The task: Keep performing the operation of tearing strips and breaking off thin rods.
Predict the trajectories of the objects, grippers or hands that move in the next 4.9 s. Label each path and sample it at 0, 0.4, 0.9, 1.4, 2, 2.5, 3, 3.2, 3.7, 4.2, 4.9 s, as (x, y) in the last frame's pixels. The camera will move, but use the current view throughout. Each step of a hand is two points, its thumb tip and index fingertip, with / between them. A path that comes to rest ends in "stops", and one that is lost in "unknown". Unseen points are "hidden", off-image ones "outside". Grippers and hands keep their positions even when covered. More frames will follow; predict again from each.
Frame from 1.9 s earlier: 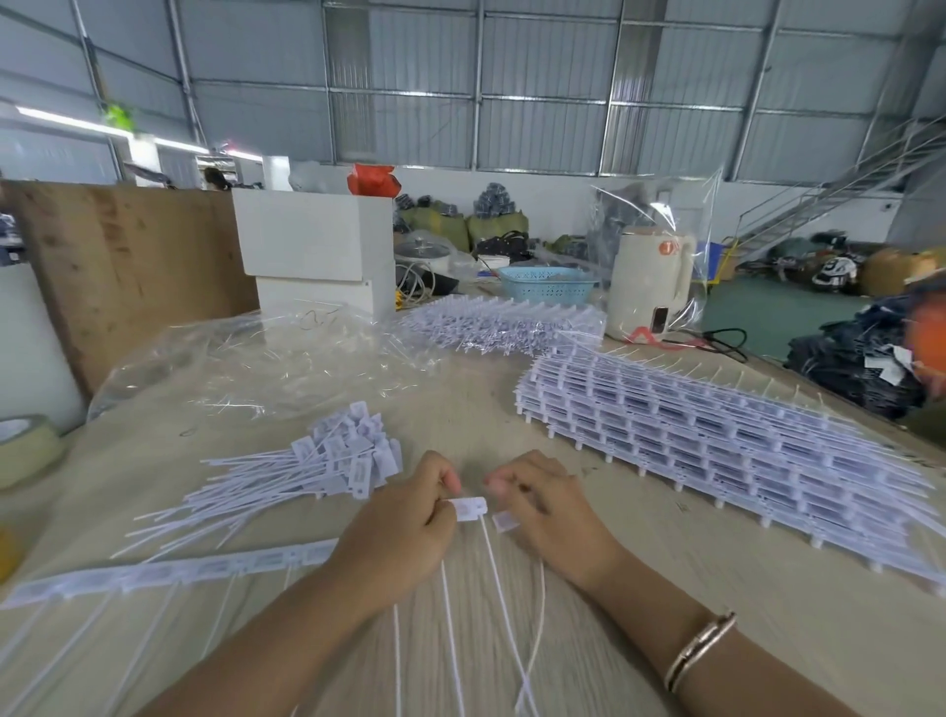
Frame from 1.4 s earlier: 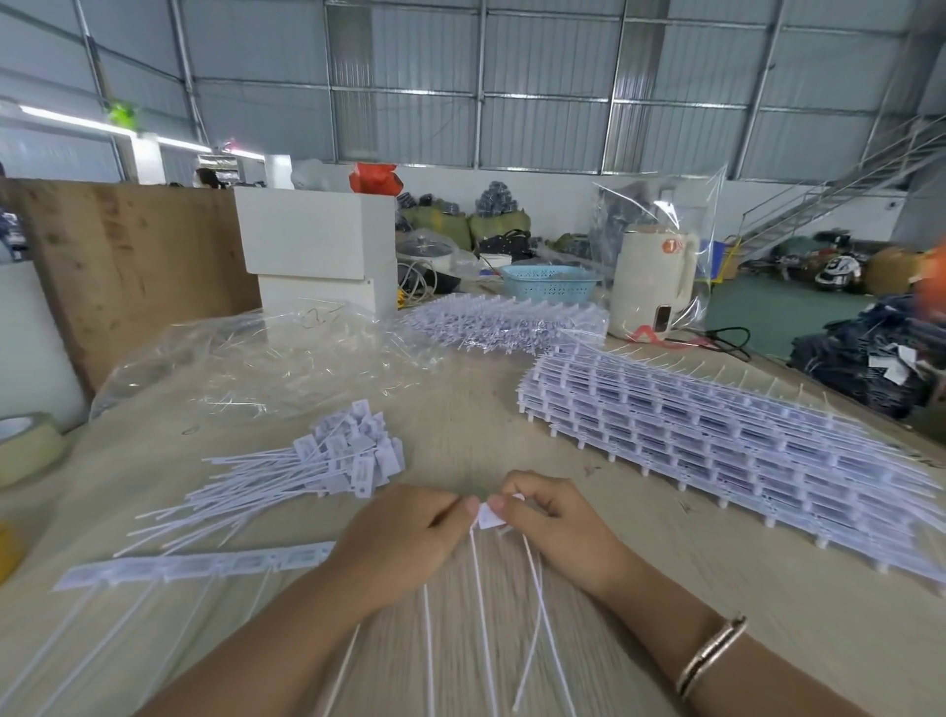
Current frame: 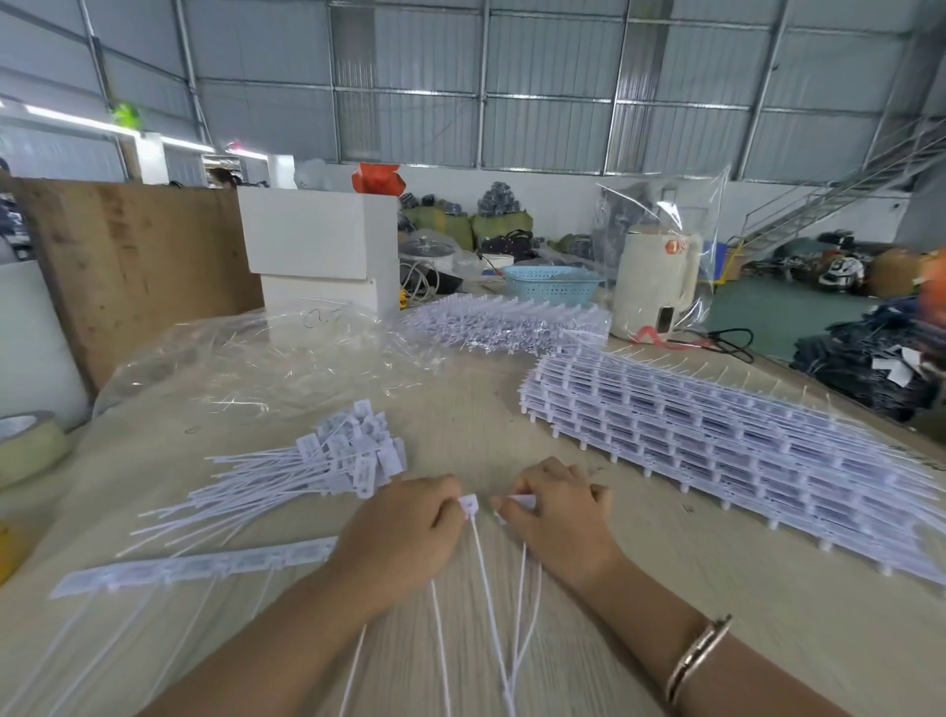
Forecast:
white plastic strip of seal tags: (288, 554) (317, 553) (341, 552) (355, 544) (313, 551) (280, 551) (307, 547) (332, 546) (360, 539) (341, 525) (360, 537)
white plastic seal tag: hidden hidden hidden hidden (515, 493) (514, 474) (507, 471) stops
left hand: (455, 492)/(447, 523) (486, 486)/(478, 499) (474, 493)/(450, 541) (469, 468)/(473, 522) (456, 487)/(448, 522) (444, 505)/(431, 517) (452, 503)/(463, 520) (460, 500)/(476, 492) (468, 486)/(432, 533) (418, 431)/(419, 488) (466, 500)/(480, 468)
right hand: (495, 493)/(505, 505) (478, 490)/(483, 524) (481, 496)/(504, 526) (483, 472)/(474, 498) (487, 486)/(488, 513) (508, 469)/(512, 480) (500, 471)/(490, 465) (460, 503)/(455, 513) (485, 503)/(491, 512) (501, 459)/(492, 470) (508, 472)/(493, 461)

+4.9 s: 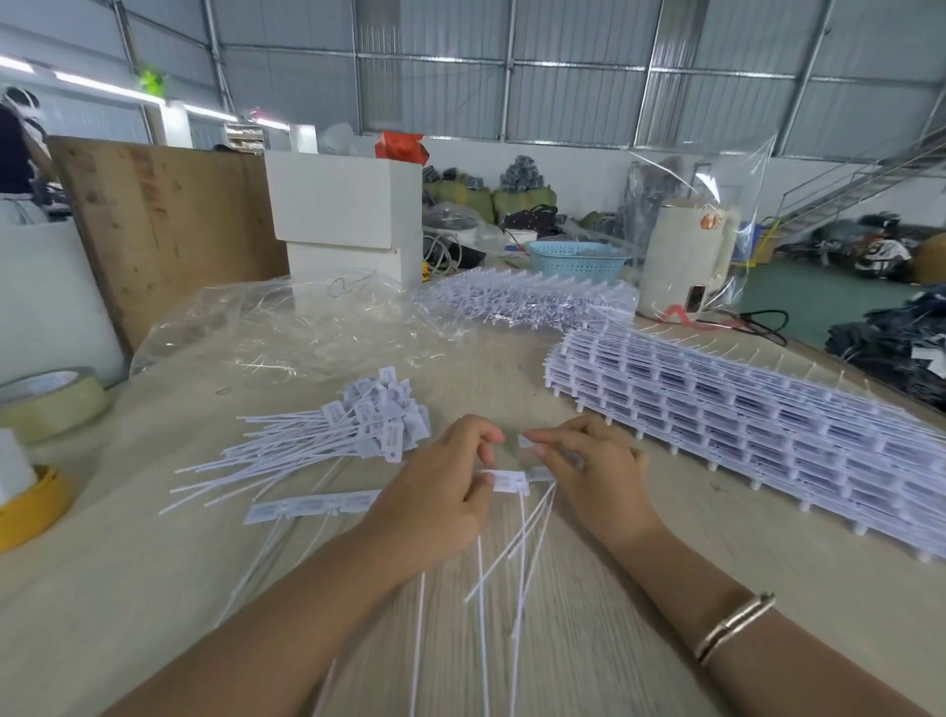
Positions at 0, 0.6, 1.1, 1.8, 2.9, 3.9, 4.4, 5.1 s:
white plastic strip of seal tags: (387, 498) (410, 485) (425, 481) (440, 470) (458, 478) (449, 460) (455, 445) (416, 451)
left hand: (492, 468)/(506, 437) (482, 449)/(458, 491) (477, 431)/(477, 478) (485, 423)/(477, 471) (492, 451)/(505, 444) (477, 434)/(473, 469) (484, 418)/(472, 460) (431, 437)/(445, 464)
right hand: (533, 443)/(519, 431) (496, 478)/(506, 488) (505, 455)/(491, 454) (513, 442)/(506, 450) (503, 471)/(511, 489) (516, 448)/(507, 458) (521, 428)/(524, 441) (601, 391)/(598, 420)

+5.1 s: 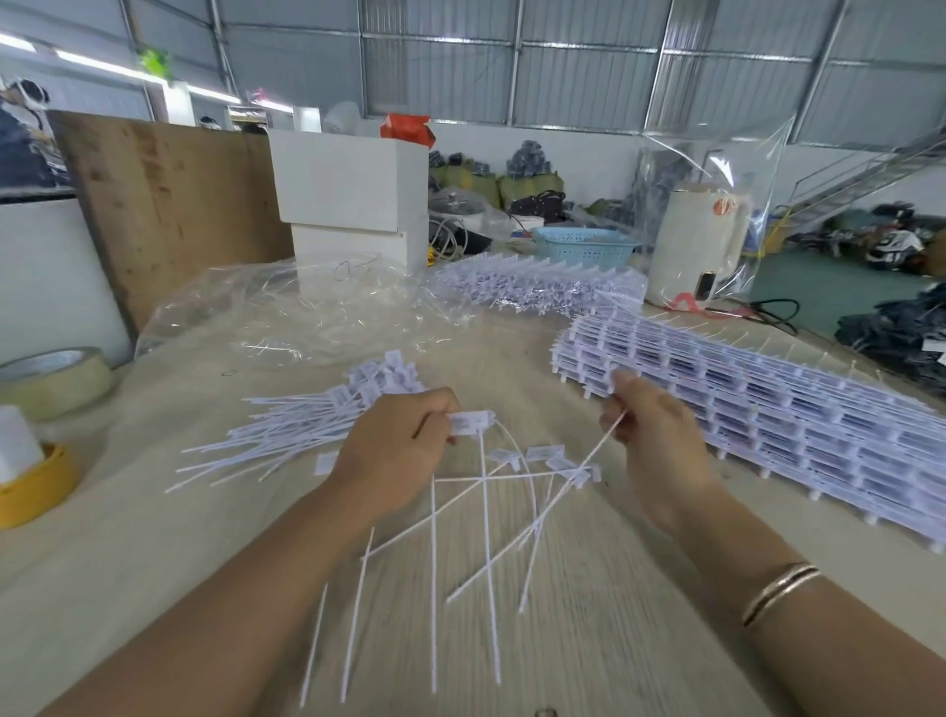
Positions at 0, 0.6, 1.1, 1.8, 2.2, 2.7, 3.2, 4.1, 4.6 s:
white plastic strip of seal tags: (421, 432) (458, 446) (479, 434) (444, 416) (472, 446) (485, 445) (483, 447) (461, 455) (487, 435)
left hand: (437, 418)/(450, 445) (493, 424)/(499, 413) (479, 408)/(493, 452) (460, 390)/(455, 433) (474, 435)/(486, 442) (486, 433)/(475, 467) (493, 438)/(489, 473) (450, 457)/(469, 452) (474, 424)/(468, 459)
right hand: (609, 374)/(606, 403) (502, 432)/(493, 451) (502, 436)/(498, 436) (528, 422)/(519, 432) (487, 468)/(476, 437) (505, 449)/(499, 437) (514, 428)/(513, 460) (547, 446)/(501, 407) (517, 431)/(499, 416)

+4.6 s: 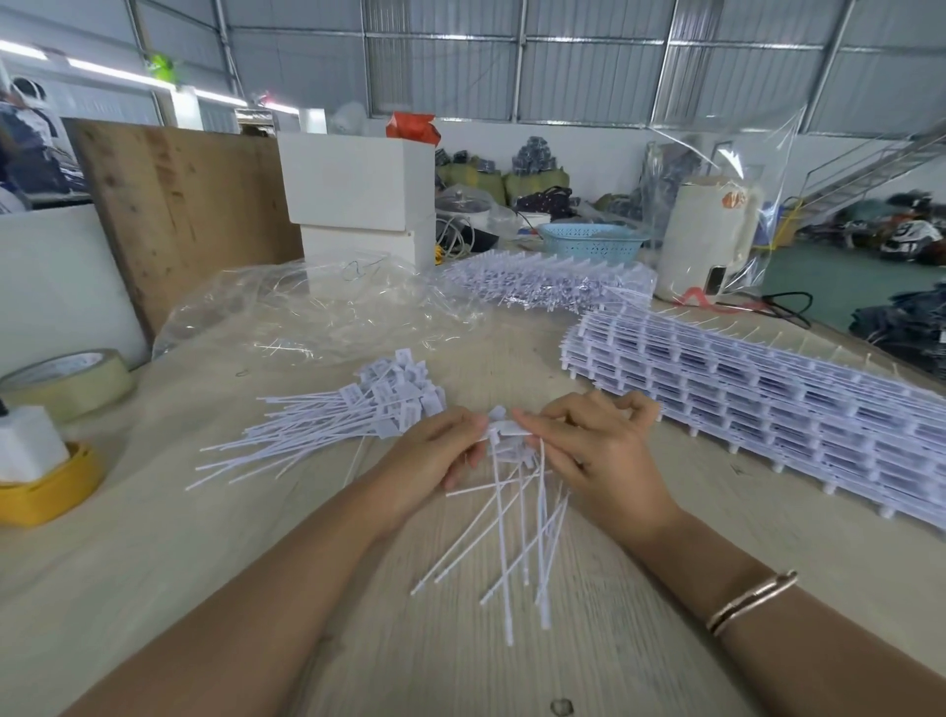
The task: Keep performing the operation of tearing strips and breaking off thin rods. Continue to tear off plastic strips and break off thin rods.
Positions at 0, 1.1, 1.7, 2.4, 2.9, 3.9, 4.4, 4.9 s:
white plastic strip of seal tags: (500, 430) (462, 417) hidden hidden hidden hidden hidden hidden
white plastic strip of seal tags: hidden hidden hidden hidden hidden (752, 460) (744, 459) (716, 439)
small bunch of white plastic seal tags: (522, 476) (522, 476) (530, 467) (515, 450) (372, 409) (368, 423) hidden hidden
left hand: (486, 419)/(481, 454) (481, 409)/(463, 441) (506, 431)/(480, 468) (485, 453)/(486, 436) (345, 428)/(351, 386) (560, 467)/(573, 471) (638, 422)/(634, 427) (648, 406)/(648, 401)
right hand: (530, 426)/(511, 412) (546, 417)/(514, 404) (619, 414)/(604, 446) (599, 422)/(561, 436) (607, 429)/(570, 437) (629, 416)/(617, 398) (657, 406)/(666, 404) (661, 400)/(654, 402)

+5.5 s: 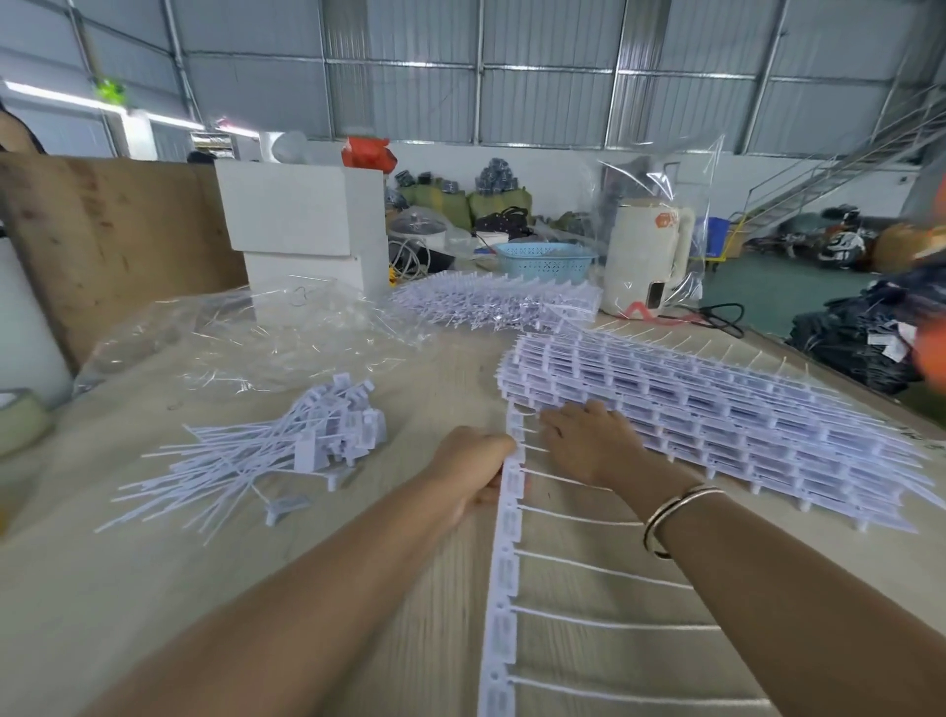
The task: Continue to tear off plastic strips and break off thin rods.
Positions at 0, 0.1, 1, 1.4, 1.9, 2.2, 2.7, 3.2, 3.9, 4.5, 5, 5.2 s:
white plastic strip of seal tags: (507, 532) (511, 532) (277, 509) (284, 515) (263, 522) (265, 522) (251, 529) (271, 521) (275, 519) (261, 523) (296, 518) (296, 519)
white plastic seal tag: hidden hidden hidden hidden (499, 494) (503, 488) (493, 486) (473, 497) stops
left hand: (509, 452)/(520, 460) (489, 443)/(503, 454) (398, 454)/(403, 475) (449, 460)/(437, 491) (457, 493)/(439, 507) (462, 498)/(442, 510) (430, 496)/(448, 500) (442, 469)/(446, 474) (458, 483)/(438, 504) (415, 477)/(440, 491) (427, 477)/(449, 458) (446, 472)/(448, 479)
right hand: (546, 420)/(542, 407) (549, 420)/(547, 411) (502, 459)/(472, 433) (522, 478)/(486, 441) (488, 502)/(482, 498) (491, 478)/(507, 509) (519, 490)/(468, 465) (487, 480)/(465, 465) (481, 470)/(484, 495) (507, 462)/(469, 453) (472, 507)/(446, 463) (481, 479)/(459, 464)

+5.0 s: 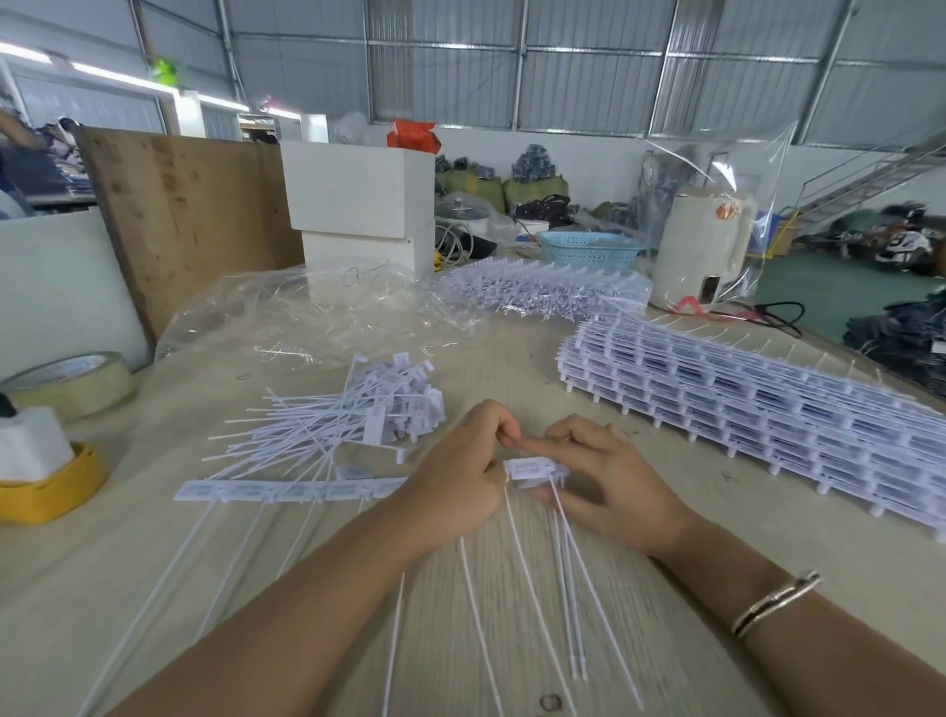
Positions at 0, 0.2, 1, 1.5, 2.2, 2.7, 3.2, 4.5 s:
white plastic strip of seal tags: (377, 486) (374, 487) (377, 490) (363, 486) (394, 493) (403, 494) (381, 488) (432, 472)
white plastic seal tag: hidden hidden (603, 408) (563, 468) hidden hidden hidden hidden
left hand: (494, 457)/(518, 440) (513, 453)/(514, 460) (529, 467)/(509, 495) (481, 459)/(507, 456) (512, 458)/(485, 492) (532, 447)/(512, 475) (484, 455)/(494, 486) (524, 461)/(507, 475)
right hand: (538, 489)/(514, 444) (547, 462)/(526, 446) (605, 407)/(603, 443) (580, 469)/(537, 440) (536, 478)/(527, 463) (551, 447)/(550, 479) (581, 451)/(541, 417) (541, 456)/(539, 475)

